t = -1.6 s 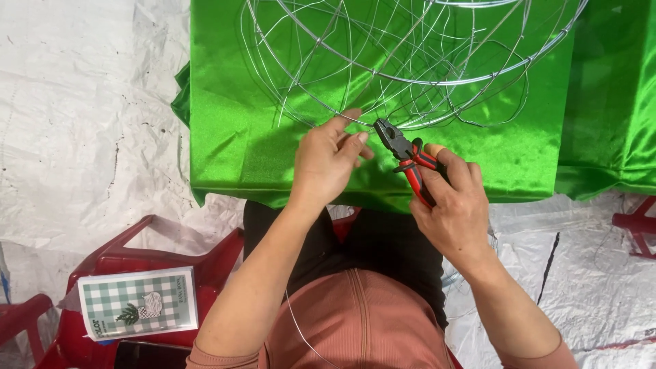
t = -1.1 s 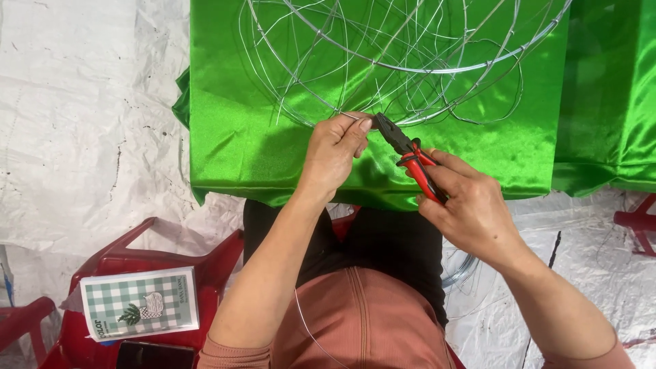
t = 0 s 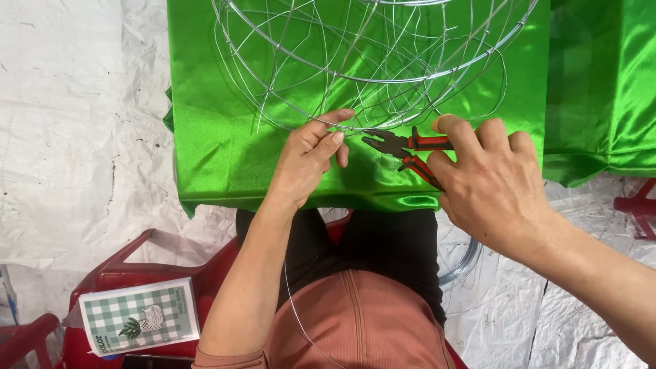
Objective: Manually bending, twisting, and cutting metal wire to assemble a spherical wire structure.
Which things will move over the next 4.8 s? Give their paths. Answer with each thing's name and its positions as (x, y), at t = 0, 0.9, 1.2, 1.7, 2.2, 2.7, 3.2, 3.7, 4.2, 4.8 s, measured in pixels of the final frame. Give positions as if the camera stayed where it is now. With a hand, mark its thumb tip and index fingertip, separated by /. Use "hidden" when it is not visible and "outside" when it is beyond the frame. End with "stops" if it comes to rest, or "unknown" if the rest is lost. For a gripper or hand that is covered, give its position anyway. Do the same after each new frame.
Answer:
red and black pliers: (410, 152) (406, 156) (416, 180) (389, 170) (384, 161) (379, 159) stops
left hand: (342, 133)/(350, 140) (346, 135)/(348, 131) (348, 134)/(352, 131) (351, 137)/(355, 126) (346, 133)/(349, 130) (344, 133)/(346, 131) stops
right hand: (442, 176)/(445, 166) (407, 165)/(436, 161) (439, 238)/(402, 198) (402, 221)/(380, 184) (386, 207)/(370, 173) (378, 206)/(364, 173) (376, 205)/(363, 172) (375, 201)/(362, 170) (372, 202)/(360, 173) (377, 204)/(362, 177)

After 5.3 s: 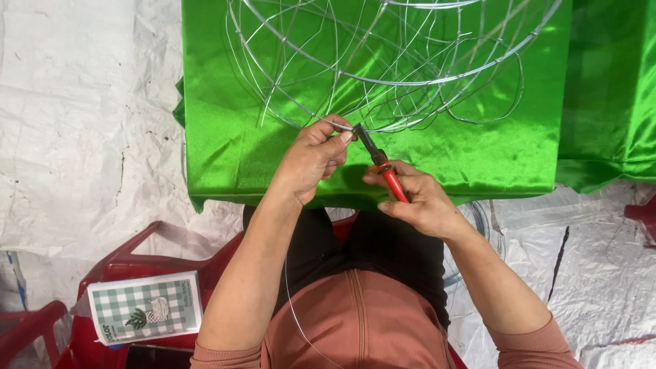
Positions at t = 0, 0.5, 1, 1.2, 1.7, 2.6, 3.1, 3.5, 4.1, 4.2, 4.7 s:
red and black pliers: (384, 167) (409, 186) (389, 151) (384, 146) (391, 155) stops
spherical wire frame: (385, 53) (382, 44) (376, 27) (379, 27) (382, 32) (388, 50) (392, 46) (375, 36) (381, 38) (374, 34) (362, 36)
left hand: (351, 134)/(352, 133) (348, 132)/(359, 128) (350, 143)/(357, 134) (354, 144)/(358, 134) (368, 140)/(358, 138) (374, 141)/(368, 151) (363, 164)/(365, 144) (338, 180)/(338, 161) (337, 191)/(332, 162) (357, 148)/(358, 112) (369, 114)/(365, 124)
right hand: (379, 207)/(380, 199) (402, 232)/(398, 204) (392, 185)/(401, 164) (384, 169)/(385, 156) (381, 116)/(377, 98) (399, 112)/(385, 115) (386, 134)/(386, 103) (404, 196)/(402, 181) (352, 164)/(345, 145) (341, 150)/(331, 136) (342, 143)/(337, 162)

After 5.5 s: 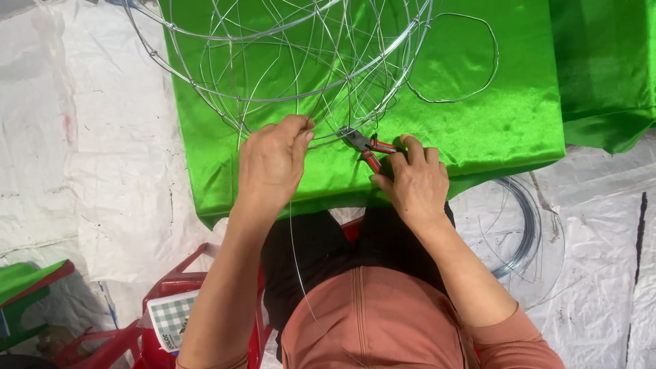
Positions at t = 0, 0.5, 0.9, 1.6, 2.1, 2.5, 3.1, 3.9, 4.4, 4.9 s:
red and black pliers: (373, 151) (379, 187) (315, 196) (317, 193) (320, 195) (321, 195) (324, 204) (311, 197) (319, 195) (321, 199)
left hand: (303, 133)/(310, 127) (308, 128)/(315, 130) (305, 123)/(315, 128) (307, 123)/(313, 130) (305, 125)/(311, 133) (306, 123)/(311, 136) (307, 129)/(309, 137) (304, 121)/(309, 135) stops
right hand: (379, 181)/(394, 163) (381, 219)/(379, 199) (324, 246)/(293, 202) (343, 238)/(303, 191) (353, 226)/(309, 179) (344, 223)/(309, 196) (346, 248)/(301, 212) (335, 244)/(284, 209) (340, 228)/(301, 201) (334, 231)/(319, 220)

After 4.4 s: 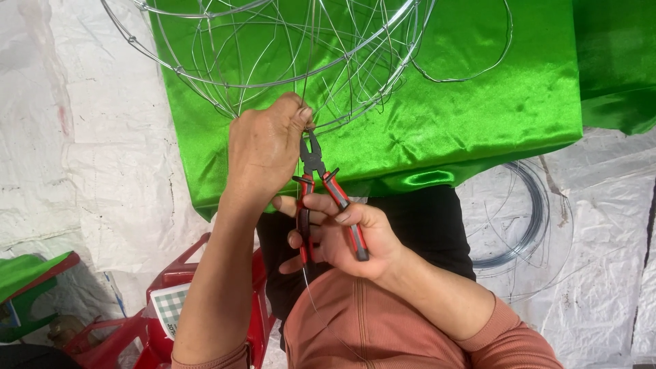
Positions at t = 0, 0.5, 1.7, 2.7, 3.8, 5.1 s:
red and black pliers: (320, 188) (322, 191) (317, 191) (323, 192) (344, 156) (343, 151)
spherical wire frame: (279, 47) (278, 49) (281, 51) (282, 54) (277, 57) (296, 58)
left hand: (304, 103)/(305, 123) (306, 105)/(307, 127) (313, 101)/(312, 125) (314, 106)/(310, 130) (289, 99)/(301, 110) (296, 127)/(307, 84)
right hand: (344, 223)/(301, 195) (337, 225)/(321, 214) (342, 240)/(298, 200) (328, 234)/(321, 226) (365, 197)/(350, 168) (374, 187)/(347, 167)

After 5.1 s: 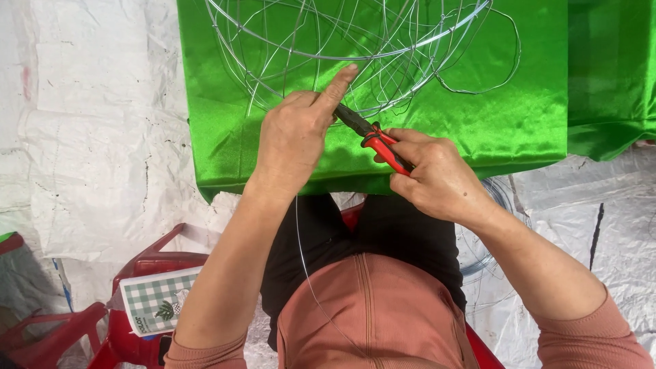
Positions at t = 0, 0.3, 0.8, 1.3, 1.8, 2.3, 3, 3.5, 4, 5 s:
red and black pliers: (376, 138) (377, 139) (385, 130) (367, 124) (370, 124) (370, 124) (446, 124) (436, 102) stops
spherical wire frame: (340, 43) (343, 43) (338, 39) (350, 42) (359, 38) (357, 38) outside outside outside outside
left hand: (323, 113)/(351, 69) (328, 120)/(348, 78) (317, 131)/(300, 110) (320, 102)/(333, 103) (329, 108)/(339, 101) (329, 107)/(339, 107) (312, 115)/(299, 84) (318, 67)/(319, 61) (344, 73)/(341, 86) (341, 187)/(303, 156)
right hand: (400, 177)/(374, 156) (396, 179)/(378, 159) (395, 176)/(377, 144) (377, 168)/(367, 136) (382, 169)/(369, 132) (385, 168)/(369, 141) (451, 152)/(458, 128) (386, 44)/outside outside outside

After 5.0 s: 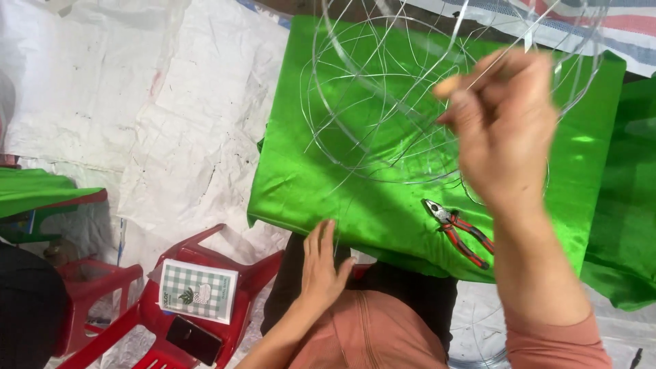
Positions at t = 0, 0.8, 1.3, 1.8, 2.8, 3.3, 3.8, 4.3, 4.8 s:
spherical wire frame: (446, 77) (441, 85) (464, 69) (481, 81) (459, 55) (464, 42) (449, 46) (443, 59) (431, 67)
left hand: (353, 256)/(330, 222) (373, 174)/(373, 137) (376, 165)/(382, 156) (381, 148)/(405, 144) (399, 141)/(412, 125) (422, 103)/(422, 83) (403, 130)/(422, 90) (408, 150)/(397, 162) (408, 158)/(396, 169)
right hand: (459, 84)/(485, 72) outside (466, 169)/(469, 156) (383, 160)/(380, 144) (396, 152)/(390, 133) (413, 134)/(420, 98) (399, 152)/(406, 126) (398, 155)/(393, 159) (408, 177)/(398, 187)

